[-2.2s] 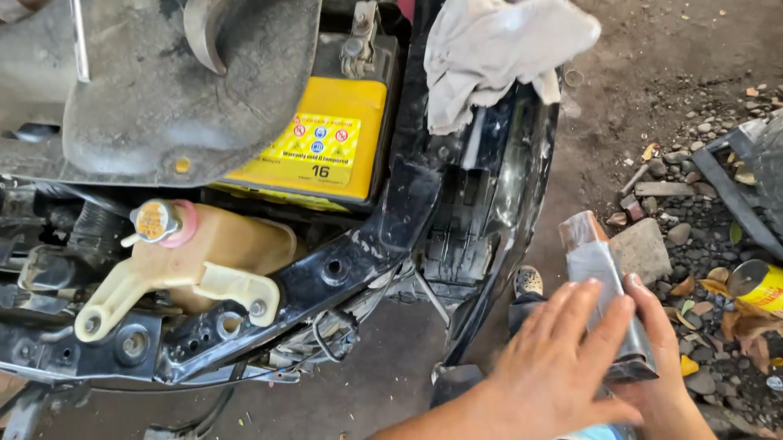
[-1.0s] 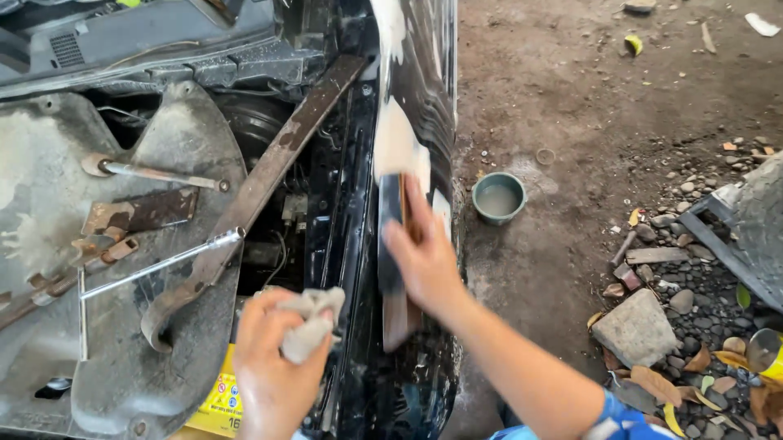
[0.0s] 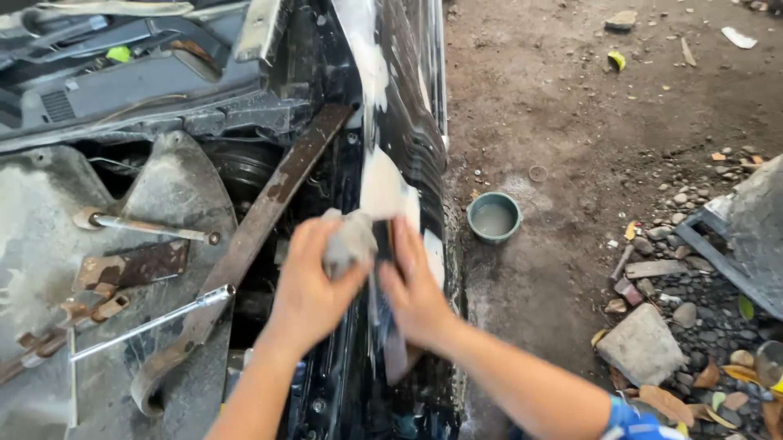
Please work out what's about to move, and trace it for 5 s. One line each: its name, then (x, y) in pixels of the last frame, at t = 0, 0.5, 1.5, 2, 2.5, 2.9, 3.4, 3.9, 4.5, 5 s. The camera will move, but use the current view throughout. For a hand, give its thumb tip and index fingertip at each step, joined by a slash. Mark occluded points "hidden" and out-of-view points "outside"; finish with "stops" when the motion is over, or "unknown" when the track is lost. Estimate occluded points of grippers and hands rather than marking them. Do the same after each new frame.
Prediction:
wooden sanding block wrapped in sandpaper: (391, 299) (399, 277) (395, 199) (391, 260) (390, 354) (379, 315) (375, 331) (383, 306) (400, 196) (395, 209)
light gray rag: (347, 242) (372, 189) (343, 285) (335, 294) (336, 291) (331, 289) (324, 285) (331, 292) stops
left hand: (371, 265)/(344, 224) (375, 206)/(362, 179) (343, 298)/(330, 277) (346, 305)/(328, 287) (348, 306)/(326, 286) (340, 303)/(322, 282) stops
right hand: (384, 252)/(399, 202) (390, 227)/(404, 179) (388, 171)/(405, 126) (385, 231)/(396, 182) (385, 307)/(388, 258) (380, 270)/(378, 225) (372, 299)/(367, 252) (381, 259)/(373, 227) (391, 180)/(400, 135) (390, 190)/(399, 144)

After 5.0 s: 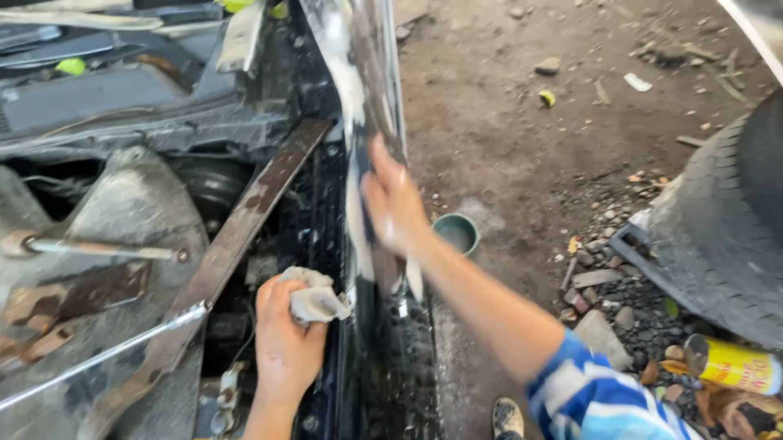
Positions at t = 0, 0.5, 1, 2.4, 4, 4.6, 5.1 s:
wooden sanding block wrapped in sandpaper: (372, 214) (367, 272) (374, 314) (404, 352) (531, 238) (465, 275) (485, 236)
light gray rag: (313, 297) (306, 297) (303, 299) (292, 164) (322, 168) stops
left hand: (318, 311)/(303, 288) (315, 308)/(300, 288) (317, 308)/(298, 288) (332, 198)/(290, 162) outside outside unknown
right hand: (366, 195)/(374, 150) (360, 239)/(371, 191) (371, 274)/(379, 224) (401, 321)/(406, 281) (553, 217)/(585, 210) (461, 296)/(456, 267) (512, 220)/(542, 217)

